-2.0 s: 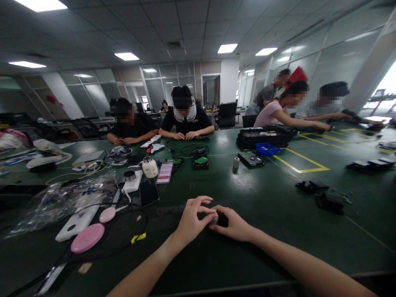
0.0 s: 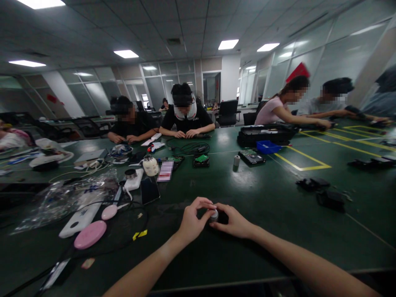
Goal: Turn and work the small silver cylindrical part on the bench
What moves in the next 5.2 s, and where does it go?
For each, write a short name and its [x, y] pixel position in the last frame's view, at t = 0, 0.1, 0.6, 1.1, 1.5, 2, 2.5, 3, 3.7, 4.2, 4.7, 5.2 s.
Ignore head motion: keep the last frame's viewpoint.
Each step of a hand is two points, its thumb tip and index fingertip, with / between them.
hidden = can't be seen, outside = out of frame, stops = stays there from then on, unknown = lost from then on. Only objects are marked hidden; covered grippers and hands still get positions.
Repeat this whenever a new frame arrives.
left hand: [214, 212]/[211, 204] [214, 212]/[212, 203] [212, 213]/[210, 204] [213, 214]/[210, 203] [214, 213]/[213, 204] [214, 211]/[211, 207] [192, 204]/[196, 197] [193, 206]/[196, 196] [211, 211]/[213, 209] [214, 217]/[216, 211] [214, 216]/[210, 210] [215, 216]/[214, 211]

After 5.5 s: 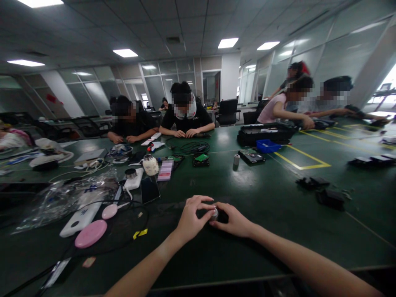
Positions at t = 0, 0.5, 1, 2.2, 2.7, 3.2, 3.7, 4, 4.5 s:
left hand: [213, 211]/[215, 206] [212, 209]/[214, 210] [214, 211]/[212, 203] [215, 211]/[212, 204] [215, 214]/[217, 210] [202, 199]/[195, 199] [197, 204]/[196, 201] [213, 210]/[209, 205] [214, 211]/[211, 205]

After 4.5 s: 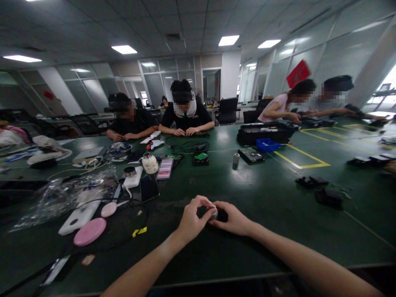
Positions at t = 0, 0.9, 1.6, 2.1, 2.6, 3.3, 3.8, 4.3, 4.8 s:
left hand: [214, 210]/[211, 204] [212, 212]/[216, 208] [213, 209]/[207, 205] [200, 203]/[194, 198] [200, 205]/[198, 197] [213, 210]/[208, 203] [215, 217]/[217, 208] [212, 210]/[215, 206] [208, 208]/[207, 212]

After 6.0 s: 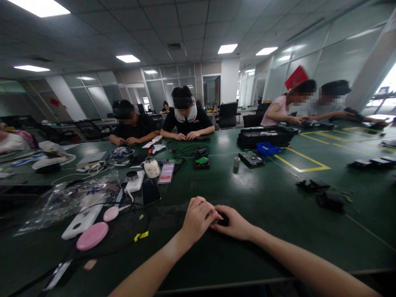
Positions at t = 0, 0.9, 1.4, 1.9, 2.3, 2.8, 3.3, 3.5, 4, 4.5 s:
left hand: [218, 213]/[214, 215] [215, 213]/[210, 210] [218, 214]/[216, 208] [215, 213]/[214, 207] [214, 212]/[209, 211] [217, 214]/[216, 210] [216, 215]/[214, 212] [217, 215]/[212, 210] [211, 209]/[199, 213] [197, 205]/[192, 204]

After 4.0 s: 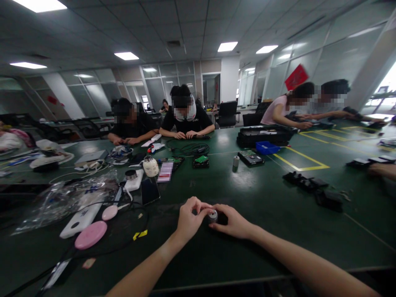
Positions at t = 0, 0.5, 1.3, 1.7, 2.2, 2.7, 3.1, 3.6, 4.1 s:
left hand: [209, 208]/[198, 212] [196, 204]/[191, 203] [211, 212]/[207, 212] [217, 222]/[211, 203] [219, 231]/[214, 208] [219, 231]/[213, 214] [218, 231]/[212, 208] [217, 232]/[212, 207] [219, 233]/[216, 215]
right hand: [212, 228]/[208, 213] [212, 228]/[208, 213] [212, 229]/[209, 213] [216, 229]/[209, 206] [214, 216]/[210, 213] [213, 216]/[211, 216] [219, 200]/[219, 202] stops

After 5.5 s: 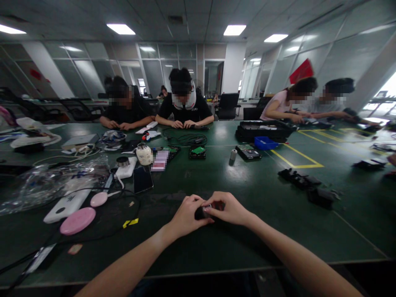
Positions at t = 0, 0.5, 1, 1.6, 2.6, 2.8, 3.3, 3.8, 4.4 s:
left hand: [213, 223]/[210, 206] [212, 224]/[210, 209] [213, 224]/[208, 211] [213, 224]/[208, 211] [209, 221]/[201, 211] [209, 222]/[201, 211] [207, 222]/[201, 211] [209, 222]/[202, 211] [209, 222]/[204, 210]
right hand: [207, 210]/[204, 206] [207, 210]/[206, 207] [207, 207]/[208, 206] [207, 206]/[209, 205] [217, 184]/[212, 174] [217, 181]/[210, 179] [211, 197]/[209, 190] [205, 210]/[202, 210] [206, 210]/[201, 208]

